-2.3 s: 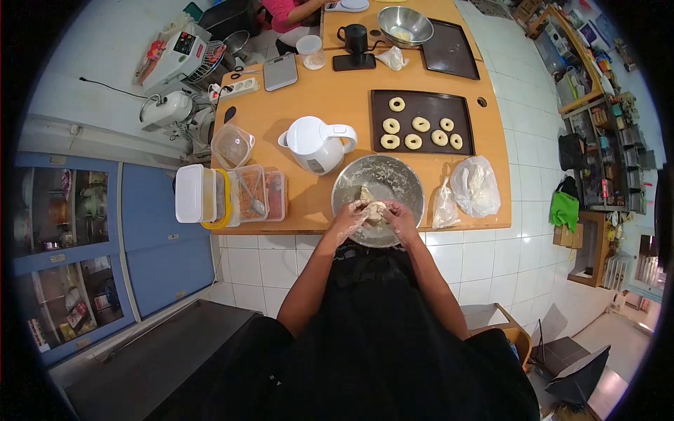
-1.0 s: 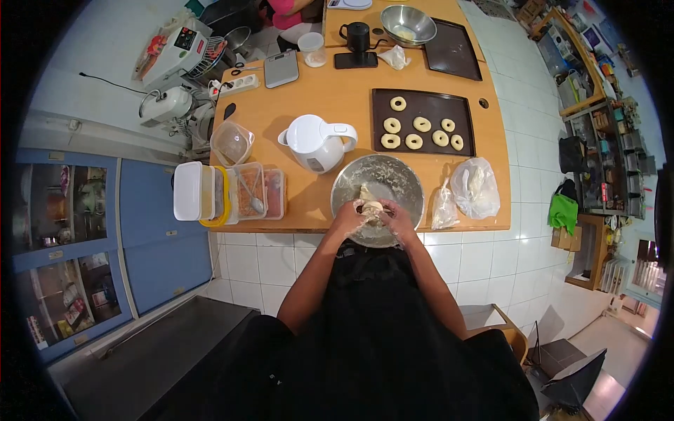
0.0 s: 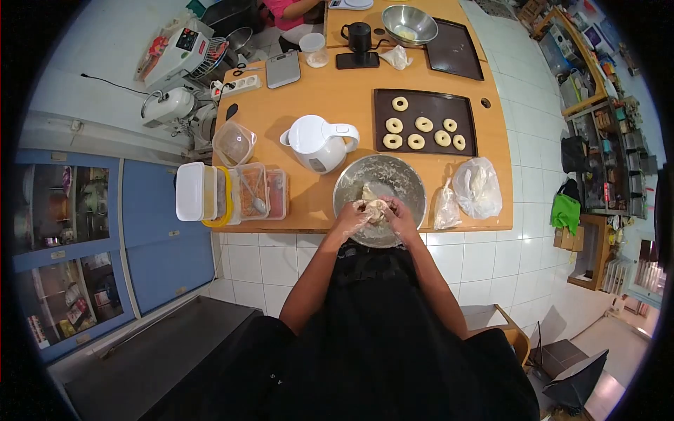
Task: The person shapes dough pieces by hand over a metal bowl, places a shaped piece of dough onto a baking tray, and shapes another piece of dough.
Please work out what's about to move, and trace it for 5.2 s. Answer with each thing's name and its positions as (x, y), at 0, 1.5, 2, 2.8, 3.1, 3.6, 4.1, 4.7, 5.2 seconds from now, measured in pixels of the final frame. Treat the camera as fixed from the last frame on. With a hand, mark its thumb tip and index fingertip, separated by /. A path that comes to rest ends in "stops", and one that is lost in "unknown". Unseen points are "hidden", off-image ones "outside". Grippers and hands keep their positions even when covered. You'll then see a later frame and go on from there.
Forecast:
right hand: (382, 208)/(380, 197) (378, 211)/(378, 210) stops

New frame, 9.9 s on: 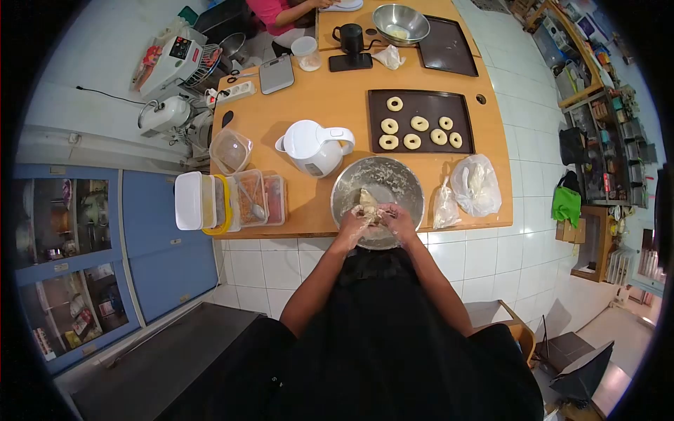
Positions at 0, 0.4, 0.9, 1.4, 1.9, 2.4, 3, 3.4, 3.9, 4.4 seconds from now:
ring-shaped piece of dough: (372, 214) (373, 212) (373, 210) (372, 211) (374, 213) (380, 215) (387, 210) (389, 212) (387, 213) (384, 214)
left hand: (373, 215)/(374, 210) (374, 215)/(377, 209) (373, 211)/(372, 207) (375, 215)/(378, 210) (377, 216)/(377, 210) (376, 222)/(379, 208) (393, 216)/(392, 204) (389, 217)/(388, 205) (392, 217)/(388, 207) (387, 216)/(383, 211)
right hand: (379, 212)/(377, 208) (379, 212)/(379, 205) (380, 209)/(380, 204) (379, 211)/(380, 207) (380, 211)/(381, 208) (386, 214)/(387, 210) (395, 213)/(395, 209) stops

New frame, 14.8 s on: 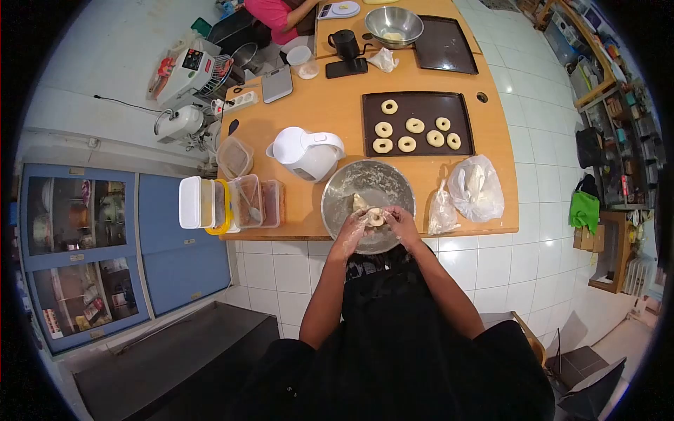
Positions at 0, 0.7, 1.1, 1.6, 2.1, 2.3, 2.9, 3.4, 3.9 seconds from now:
left hand: (370, 214)/(375, 209) (372, 225)/(371, 212) (374, 225)/(374, 210) (377, 226)/(375, 212) (371, 222)/(368, 214) (370, 220)/(368, 210) (372, 222)/(371, 209) stops

